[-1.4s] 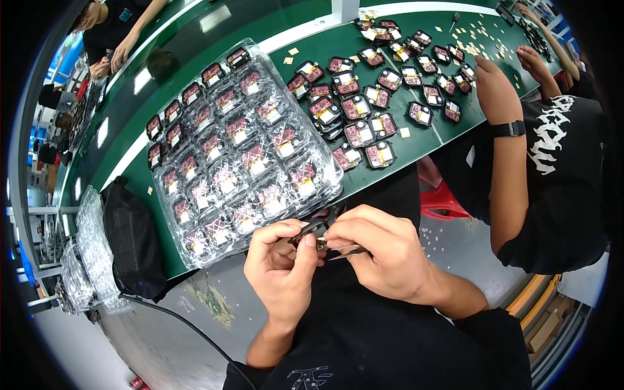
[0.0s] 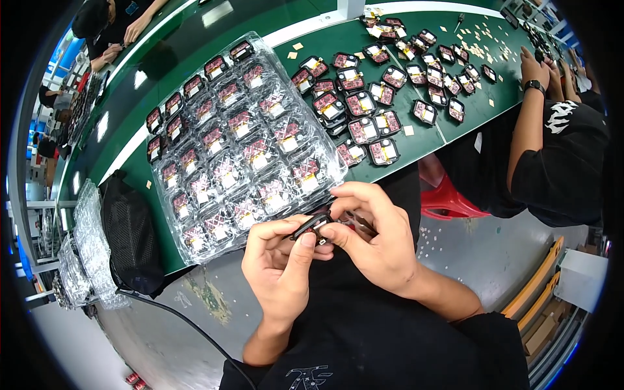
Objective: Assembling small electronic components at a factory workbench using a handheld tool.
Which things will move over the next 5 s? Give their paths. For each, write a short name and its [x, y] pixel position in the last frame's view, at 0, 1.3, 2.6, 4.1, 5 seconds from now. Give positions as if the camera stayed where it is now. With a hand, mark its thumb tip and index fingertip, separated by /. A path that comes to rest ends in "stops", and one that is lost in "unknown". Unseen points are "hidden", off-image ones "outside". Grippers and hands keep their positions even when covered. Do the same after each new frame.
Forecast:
metal tweezers: [359, 223] [367, 233] [394, 39] [356, 222] [349, 231]
left hand: [309, 235]/[293, 223] [303, 231]/[300, 216] [322, 250]/[318, 226] [316, 234]/[305, 202] [323, 251]/[321, 206]
right hand: [330, 225]/[333, 202] [339, 237]/[325, 212] [398, 46]/[398, 38] [374, 239]/[357, 204] [376, 239]/[371, 225]

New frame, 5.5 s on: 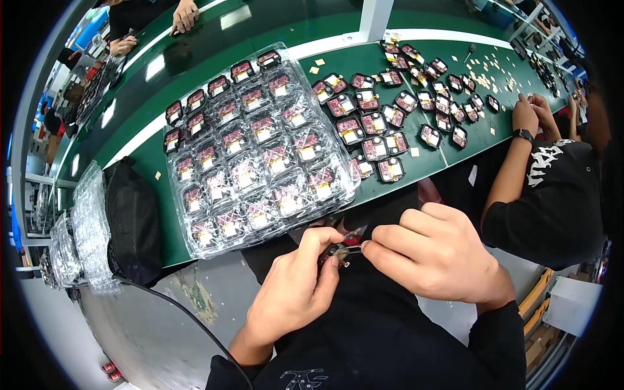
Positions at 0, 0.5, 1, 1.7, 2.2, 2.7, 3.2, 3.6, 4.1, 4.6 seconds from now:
metal tweezers: [351, 250] [356, 256] [359, 256] [358, 255] [355, 256] [355, 257] [352, 259] [348, 265] [349, 271] [350, 263]
black casing with red circuit board: [334, 253] [340, 268] [338, 264] [337, 261] [338, 261] [334, 260] [333, 262] [337, 270] [334, 269] [331, 265]
left hand: [331, 259]/[335, 229] [333, 271]/[351, 246] [330, 264]/[348, 240] [329, 261]/[344, 236] [329, 261]/[345, 236] [323, 258]/[341, 233] [321, 261]/[337, 236] [328, 268]/[347, 249] [325, 267]/[345, 252] [317, 261]/[337, 244]
right hand: [388, 257]/[382, 248] [377, 255]/[374, 248] [383, 258]/[384, 249] [379, 258]/[380, 249] [385, 258]/[382, 249] [391, 265]/[384, 253] [386, 270]/[382, 259] [376, 277]/[384, 270] [377, 275]/[387, 271] [380, 270]/[386, 264]

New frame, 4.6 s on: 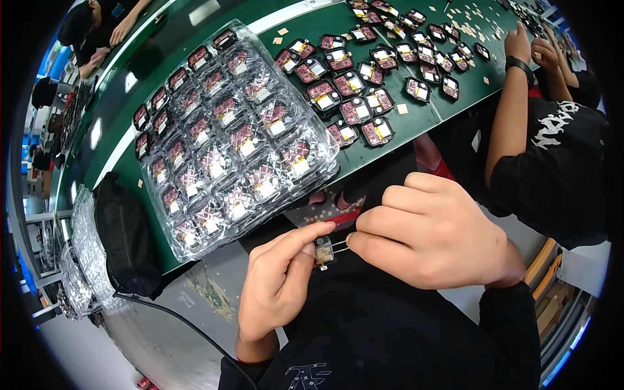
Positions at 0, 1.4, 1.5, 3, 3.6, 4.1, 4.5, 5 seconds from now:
metal tweezers: [340, 246] [342, 246] [342, 246] [362, 237] [362, 235] [353, 242] [357, 245] [349, 242]
black casing with red circuit board: [323, 250] [328, 254] [328, 254] [318, 217] [326, 226] [326, 226] [323, 231] [326, 224]
left hand: [307, 246]/[326, 224] [313, 249]/[330, 227] [314, 249]/[331, 227] [307, 234]/[294, 198] [315, 234]/[315, 208] [325, 237]/[319, 209] [324, 234]/[316, 209] [321, 233]/[315, 205]
right hand: [377, 250]/[382, 243] [378, 245]/[376, 236] [378, 244]/[377, 237] [331, 250]/[331, 246] [342, 225]/[345, 215] [353, 230]/[346, 222] [355, 231]/[351, 223] [349, 231]/[343, 222]

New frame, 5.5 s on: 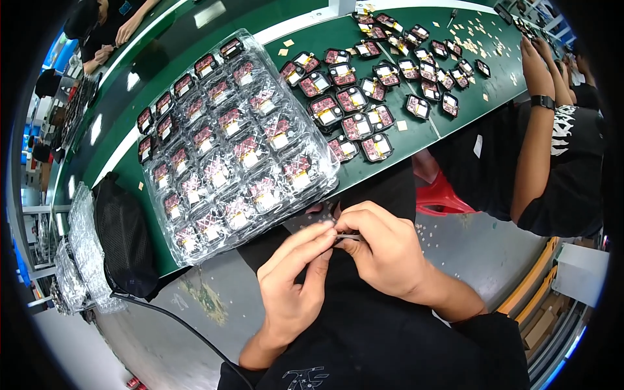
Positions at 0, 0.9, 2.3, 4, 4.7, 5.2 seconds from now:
metal tweezers: [349, 237] [346, 22] [363, 262] [344, 239] stops
black casing with red circuit board: hidden hidden [320, 222] [316, 233] stops
left hand: [326, 248]/[327, 229] [336, 260]/[327, 224] [323, 247]/[295, 193] [311, 236]/[295, 236] [309, 238]/[293, 238] [306, 238]/[289, 239]
right hand: [336, 241]/[342, 223] [346, 33]/[354, 35] [343, 231]/[327, 226] [380, 254]/[372, 237] stops

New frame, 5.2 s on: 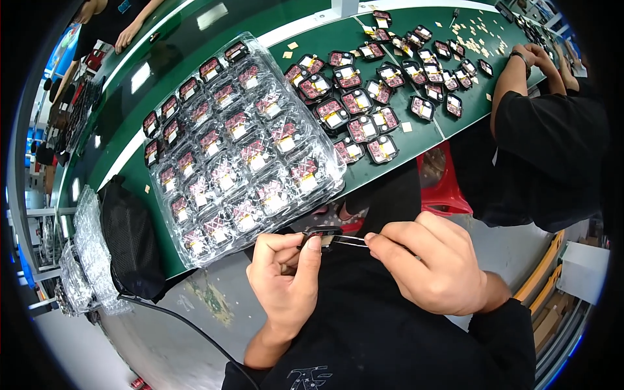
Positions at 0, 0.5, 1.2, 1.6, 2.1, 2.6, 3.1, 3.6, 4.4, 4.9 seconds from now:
metal tweezers: [351, 241] [348, 245] [357, 251] [337, 293] [366, 254] [374, 244] [366, 218] [369, 230] [371, 30] [383, 45]
black casing with red circuit board: [321, 235] [318, 240] [310, 240] [332, 234] [334, 234] [337, 232] [332, 236] [343, 237] hidden hidden
black casing with red circuit board: [380, 35] [380, 35] [380, 35] [380, 35] [380, 35] [380, 35] [380, 35] [380, 35] [380, 35] [365, 33]
left hand: [313, 239]/[296, 240] [310, 241]/[293, 242] [296, 239]/[287, 230] [323, 244]/[307, 218] [330, 245]/[320, 219] [332, 245]/[321, 221] [332, 244]/[321, 225] [342, 247]/[331, 220] [355, 269]/[334, 226] [345, 271]/[327, 245]
right hand: [386, 251]/[380, 237] [383, 253]/[373, 241] [378, 256]/[370, 243] [351, 266]/[341, 258] [368, 244]/[361, 228] [357, 234]/[355, 224] [347, 235]/[349, 206] [353, 229]/[355, 215] [390, 38]/[384, 31] [380, 51]/[380, 41]

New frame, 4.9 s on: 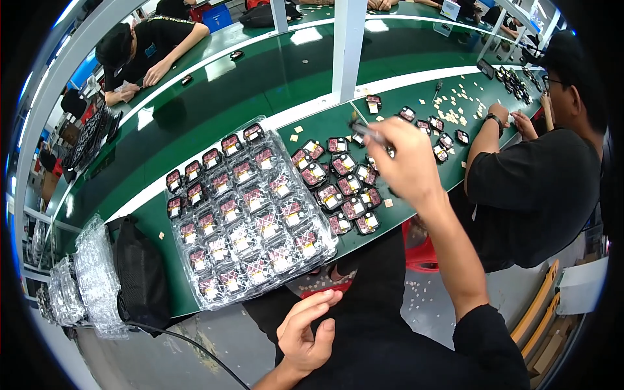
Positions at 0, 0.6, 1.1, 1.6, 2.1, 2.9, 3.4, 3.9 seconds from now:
metal tweezers: [375, 137] [357, 289] [345, 295] [346, 286] [336, 285] stops
black casing with red circuit board: [362, 130] [318, 288] [311, 293] [315, 288] [314, 290] [311, 292] stops
left hand: [337, 317]/[324, 296] [317, 293]/[310, 268] [319, 293]/[316, 279] [326, 295]/[313, 268] [322, 298]/[314, 269] [318, 303]/[312, 271] stops
right hand: [373, 143]/[373, 134] [344, 310]/[341, 274] [357, 298]/[351, 284] [371, 294]/[370, 286] [365, 296]/[359, 286] [368, 296]/[359, 285] [361, 292]/[356, 285] [366, 295]/[358, 287]

